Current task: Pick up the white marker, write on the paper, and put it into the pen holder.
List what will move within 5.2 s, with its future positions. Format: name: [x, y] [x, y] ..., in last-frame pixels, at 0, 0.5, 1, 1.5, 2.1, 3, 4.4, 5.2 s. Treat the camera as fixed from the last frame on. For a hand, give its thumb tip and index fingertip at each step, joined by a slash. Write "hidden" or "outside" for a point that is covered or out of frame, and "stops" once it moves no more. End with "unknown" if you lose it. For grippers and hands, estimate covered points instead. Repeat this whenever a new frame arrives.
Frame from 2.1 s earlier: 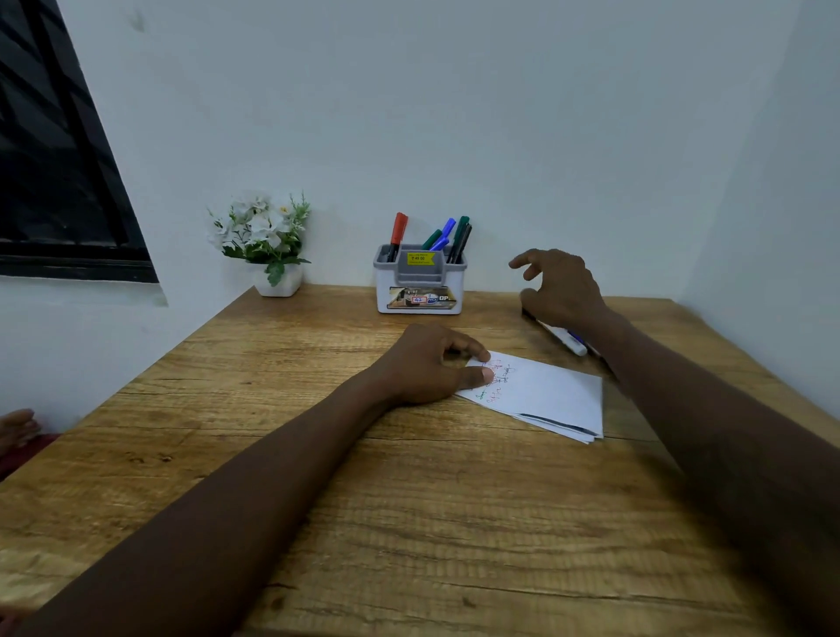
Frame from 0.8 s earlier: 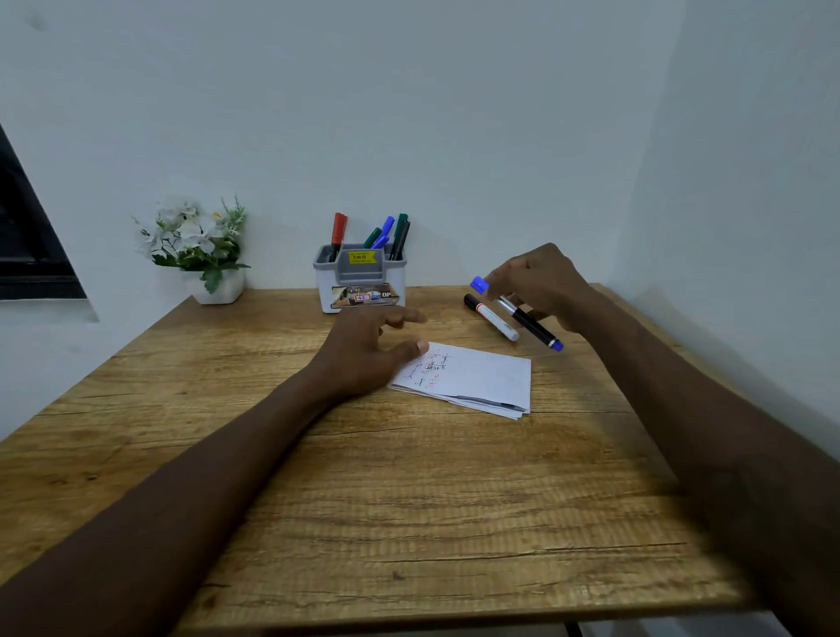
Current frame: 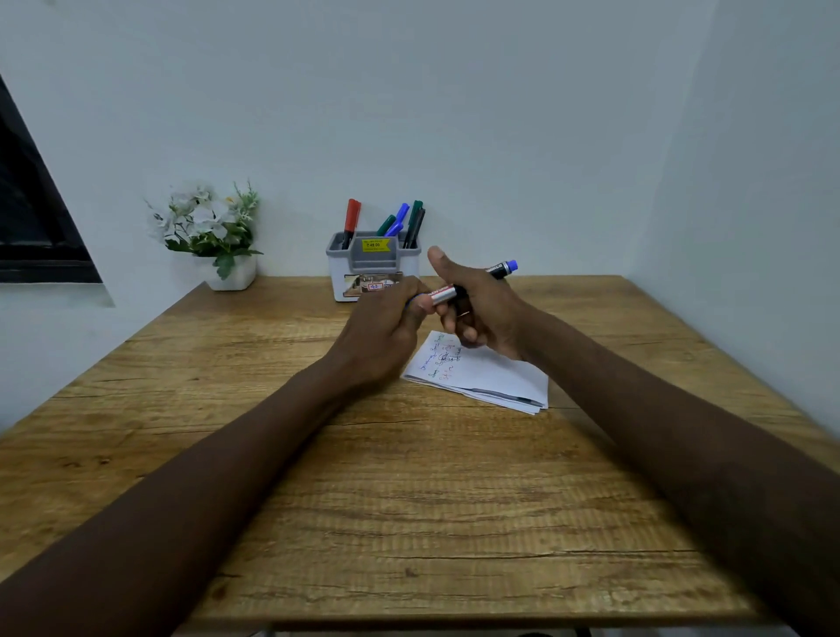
blue-capped marker with black and silver barrel: [463, 286] [534, 259] [502, 293] [492, 297] [496, 297] [498, 294] [488, 281] [441, 313]
left hand: [421, 295]/[427, 312] [394, 281]/[394, 319] [448, 363]/[438, 341] [445, 364]/[428, 334] [447, 366]/[436, 336] [445, 365]/[432, 336] [429, 321]/[423, 297] [403, 289]/[424, 299]
right hand: [432, 254]/[437, 313] [501, 240]/[498, 279] [469, 326]/[474, 329] [467, 328]/[475, 335] [470, 330]/[478, 334] [472, 328]/[480, 332] [491, 271]/[464, 287] [448, 310]/[443, 315]

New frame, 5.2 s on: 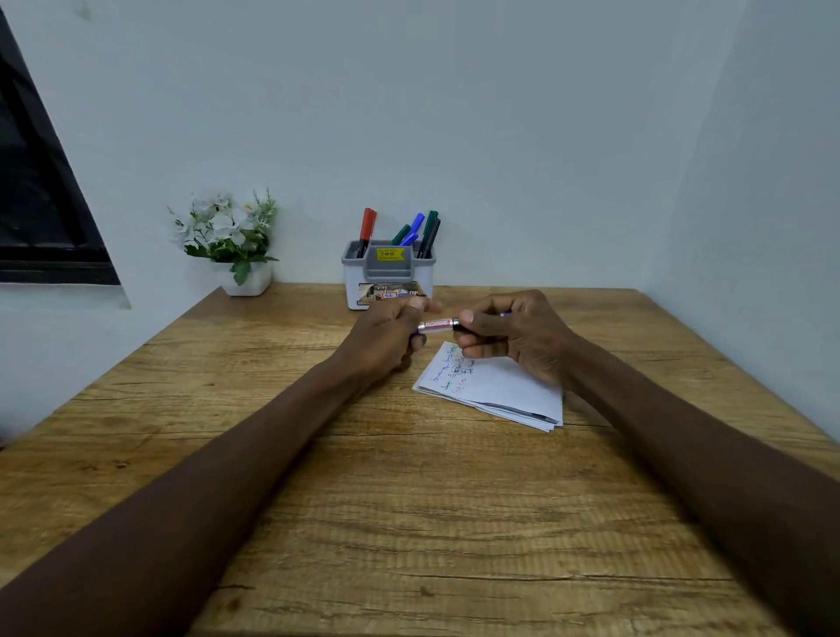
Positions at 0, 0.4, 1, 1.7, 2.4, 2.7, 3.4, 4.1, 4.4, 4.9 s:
blue-capped marker with black and silver barrel: [457, 324] [455, 328] [450, 331] [436, 339] [429, 343] [438, 324] [439, 271] [391, 215] [385, 228] [381, 240]
left hand: [419, 300]/[439, 310] [416, 301]/[435, 302] [415, 298]/[435, 304] [388, 264]/[441, 334] [384, 255]/[427, 339] [417, 292]/[420, 325] [408, 288]/[418, 308] [440, 359]/[434, 342] stops
right hand: [463, 321]/[458, 326] [456, 323]/[453, 333] [453, 319]/[455, 344] [442, 336]/[442, 344] [430, 336]/[431, 353] [440, 324]/[439, 326] [429, 269]/[436, 279] [392, 216]/[414, 177] [385, 227]/[397, 197] [393, 240]/[400, 216]

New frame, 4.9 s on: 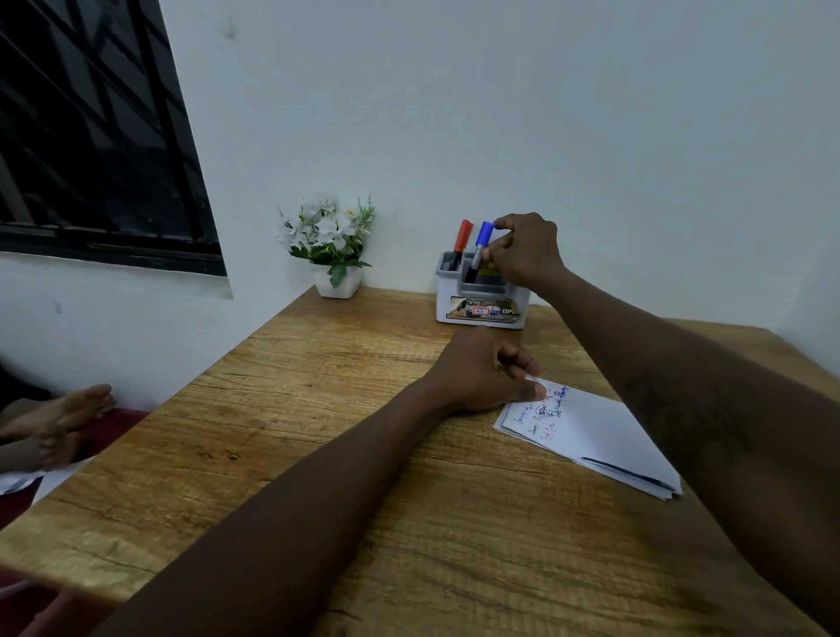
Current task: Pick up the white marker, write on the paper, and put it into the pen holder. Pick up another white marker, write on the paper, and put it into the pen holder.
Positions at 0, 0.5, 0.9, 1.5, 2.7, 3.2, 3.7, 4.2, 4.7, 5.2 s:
blue-capped marker with black and silver barrel: [478, 253] [487, 258] [494, 257] [470, 257] [498, 256] [505, 258] stops
white marker with black cap: [636, 350] [636, 350] [636, 350] [636, 350] [636, 350] [636, 350] [636, 350] [678, 367] [610, 347] [653, 350]
left hand: [541, 389]/[533, 368] [542, 389]/[535, 369] [540, 389]/[535, 369] [541, 388]/[534, 369] [541, 389]/[536, 370] [541, 390]/[535, 371] [537, 383]/[527, 365] [537, 365]/[531, 356] [531, 338]/[536, 337] [547, 329]/[542, 373]
right hand: [490, 254]/[498, 230] [498, 246]/[500, 238] [512, 235]/[503, 239] [471, 264]/[477, 249] [498, 244]/[510, 256] [523, 253]/[531, 247] [610, 317]/[617, 319] [621, 351]/[639, 353] [552, 323]/[552, 322] [541, 318]/[543, 370]

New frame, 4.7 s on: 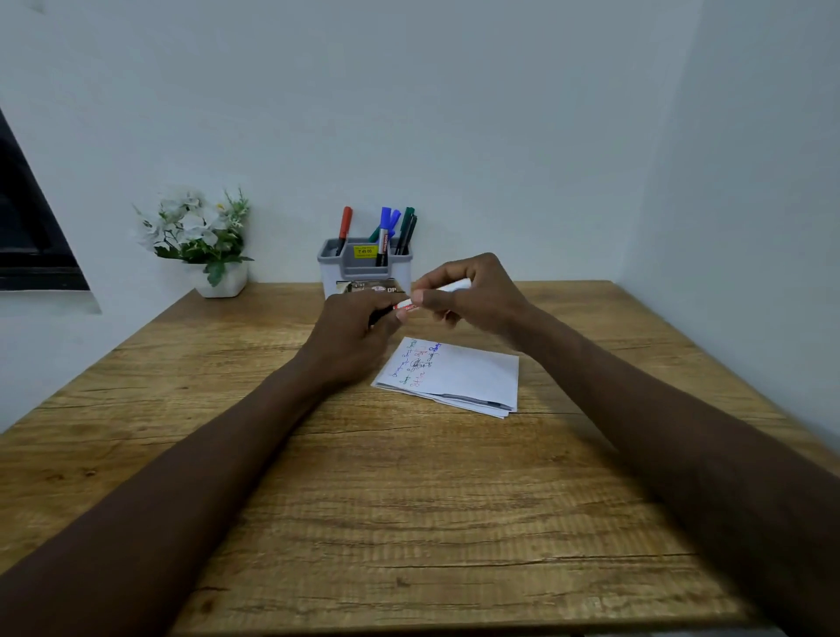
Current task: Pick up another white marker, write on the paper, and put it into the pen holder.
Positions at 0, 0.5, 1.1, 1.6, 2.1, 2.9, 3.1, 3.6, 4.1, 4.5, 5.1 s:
white marker with black cap: [420, 299] [435, 296] [428, 303] [430, 298] [443, 287] [476, 303] [464, 316] [461, 319] [454, 329] [457, 329] [459, 324]
left hand: [402, 310]/[409, 308] [411, 299]/[409, 338] [407, 297]/[393, 343] [407, 288]/[391, 336] [409, 292]/[413, 305] [412, 339]/[398, 326] [410, 358]/[396, 342] [406, 359]/[391, 340] stops
right hand: [419, 293]/[421, 292] [406, 290]/[411, 336] [407, 301]/[424, 340] [412, 292]/[427, 333] [405, 265]/[423, 326] [436, 314]/[445, 321] [425, 331]/[445, 338] [437, 344]/[443, 350] [435, 355]/[441, 359] [439, 354]/[444, 360] [438, 349]/[447, 355]

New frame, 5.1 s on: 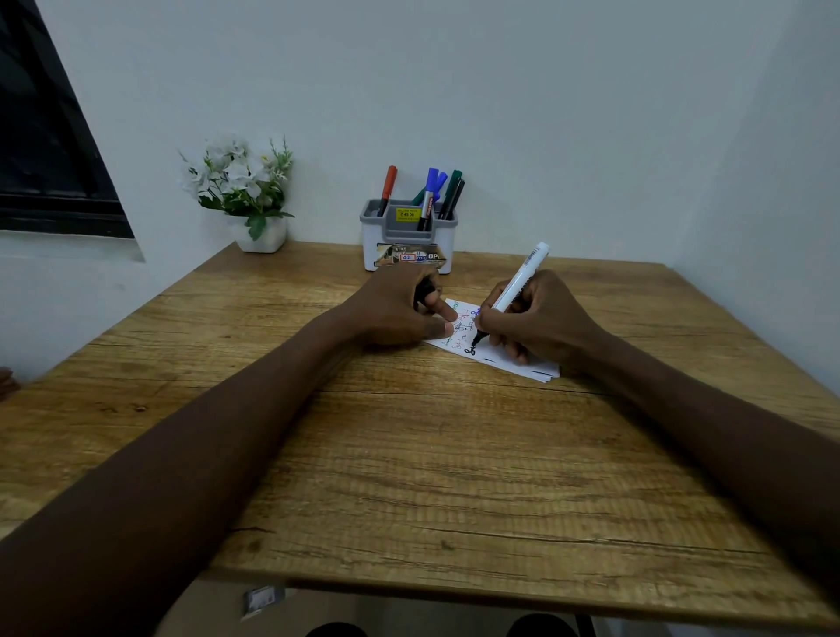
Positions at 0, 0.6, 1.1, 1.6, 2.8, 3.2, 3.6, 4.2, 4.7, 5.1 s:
white marker with black cap: [512, 293] [513, 293] [520, 286] [514, 287] [523, 279] [520, 280] [483, 284] [483, 291] [474, 286] [487, 234]
left hand: [446, 326]/[432, 305] [447, 327]/[434, 306] [448, 328]/[435, 306] [448, 327]/[434, 307] [450, 305]/[458, 288] [451, 300]/[462, 283] [444, 293]/[448, 275] [446, 293]/[447, 281] [429, 233]/[441, 251] [454, 314]/[451, 299]
right hand: [482, 319]/[490, 326] [483, 320]/[490, 326] [489, 313]/[495, 318] [486, 311]/[493, 318] [526, 267]/[503, 281] [520, 275]/[510, 284] [500, 284]/[496, 286] [492, 287]/[488, 296] [473, 278]/[462, 290] [489, 220]/[511, 187]

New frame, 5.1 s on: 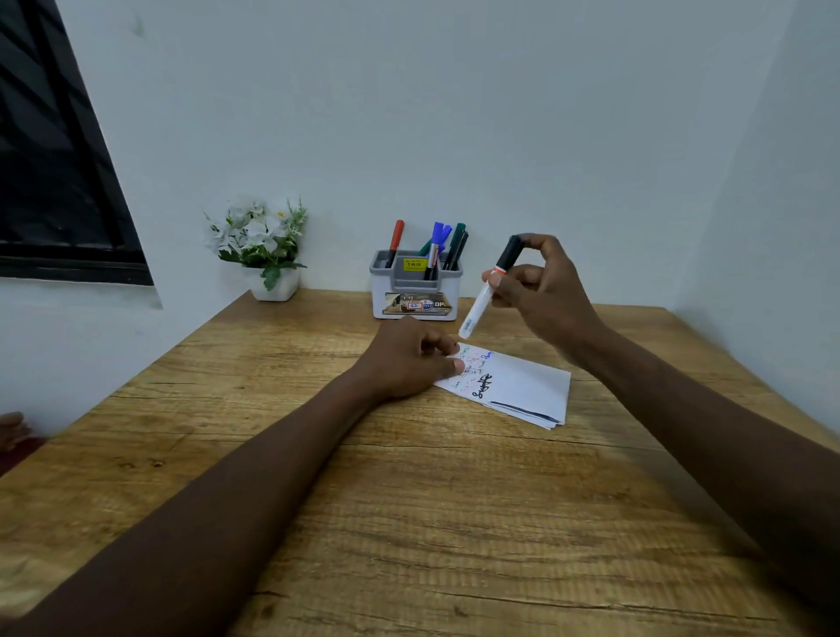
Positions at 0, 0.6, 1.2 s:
white marker with black cap: [491, 286] [439, 230] [420, 255]
right hand: [492, 273]/[512, 242] [441, 227]/[454, 188] [438, 239]/[435, 228]

